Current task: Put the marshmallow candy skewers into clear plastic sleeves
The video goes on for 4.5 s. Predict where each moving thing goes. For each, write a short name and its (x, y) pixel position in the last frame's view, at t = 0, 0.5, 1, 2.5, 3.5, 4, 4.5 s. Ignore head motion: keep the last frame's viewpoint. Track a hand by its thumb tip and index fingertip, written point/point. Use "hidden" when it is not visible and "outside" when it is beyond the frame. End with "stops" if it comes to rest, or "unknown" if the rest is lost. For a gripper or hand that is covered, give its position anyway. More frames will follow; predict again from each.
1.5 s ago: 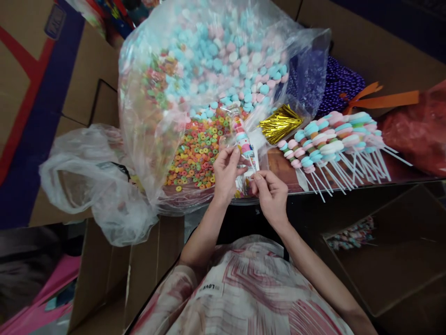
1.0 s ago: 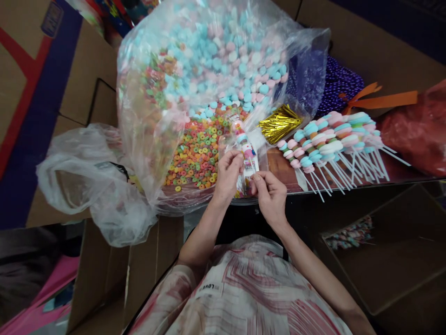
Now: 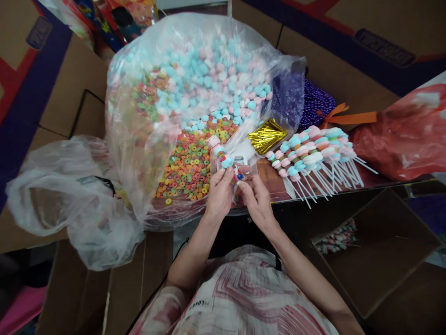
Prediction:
pink-tipped marshmallow skewer: (224, 158) (223, 155) (229, 152) (257, 161) (257, 163) (264, 164) (320, 210)
clear printed plastic sleeve: (222, 155) (223, 150) (229, 147) (259, 158) (259, 158) (264, 158) (321, 208)
gold twist tie: hidden hidden hidden (251, 175) (253, 178) (262, 182) (302, 208)
left hand: (238, 166)/(241, 168) (224, 166)/(227, 166) (231, 164)/(226, 172) (254, 171)/(245, 178) (260, 176)/(251, 176) (240, 164)/(260, 173) (308, 212)/(303, 227)
right hand: (241, 181)/(240, 188) (246, 162)/(244, 171) (255, 134)/(251, 137) (254, 175)/(256, 180) (260, 185)/(252, 181) (269, 180)/(267, 186) (330, 217)/(323, 223)

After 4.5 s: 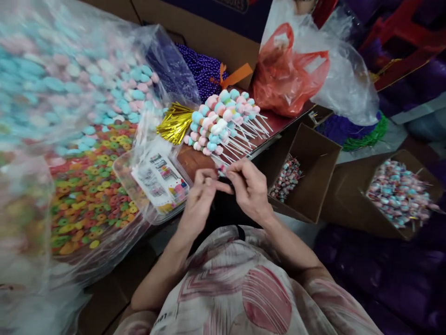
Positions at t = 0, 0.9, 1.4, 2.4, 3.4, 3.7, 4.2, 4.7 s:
pink-tipped marshmallow skewer: (222, 169) (288, 165) hidden hidden hidden hidden hidden hidden
clear printed plastic sleeve: (222, 167) (291, 162) hidden hidden hidden hidden hidden hidden
gold twist tie: (217, 174) (280, 177) hidden hidden hidden hidden hidden hidden
clear printed plastic sleeve: hidden (172, 169) (169, 179) (175, 163) (176, 153) (172, 147) (166, 147) (168, 151)
blue-tipped marshmallow skewer: hidden hidden hidden hidden hidden (217, 124) (211, 147) (200, 155)
left hand: (208, 177)/(222, 190) (237, 178)/(243, 179) (169, 178)/(167, 181) (195, 155)/(193, 158) (165, 141)/(172, 151) (158, 138)/(165, 148) (151, 135)/(162, 146) (152, 142)/(158, 146)
right hand: (228, 171)/(226, 180) (277, 180)/(273, 180) (238, 173)/(236, 172) (203, 159)/(206, 167) (220, 131)/(223, 136) (225, 130)/(224, 137) (237, 158)/(232, 161) (222, 163)/(220, 168)

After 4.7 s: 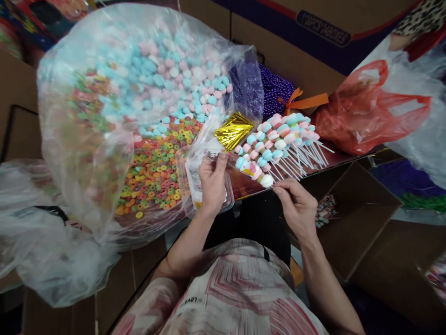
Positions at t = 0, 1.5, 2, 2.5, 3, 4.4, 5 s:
clear printed plastic sleeve: (236, 163) (252, 165) (249, 164) (244, 167) (246, 166) (234, 160) (228, 154)
blue-tipped marshmallow skewer: (255, 172) (254, 177) (252, 173) (248, 174) (249, 171) (235, 164) (228, 154)
left hand: (225, 151)/(223, 153) (254, 163)/(250, 162) (254, 160)/(253, 162) (244, 156)/(252, 164) (251, 162)/(256, 169) (238, 153)/(242, 159) (242, 161)/(244, 166)
right hand: (276, 187)/(272, 191) (265, 194)/(263, 198) (259, 189)/(257, 195) (259, 191)/(255, 195) (261, 189)/(255, 192) (251, 190)/(247, 197) (244, 187)/(241, 195)

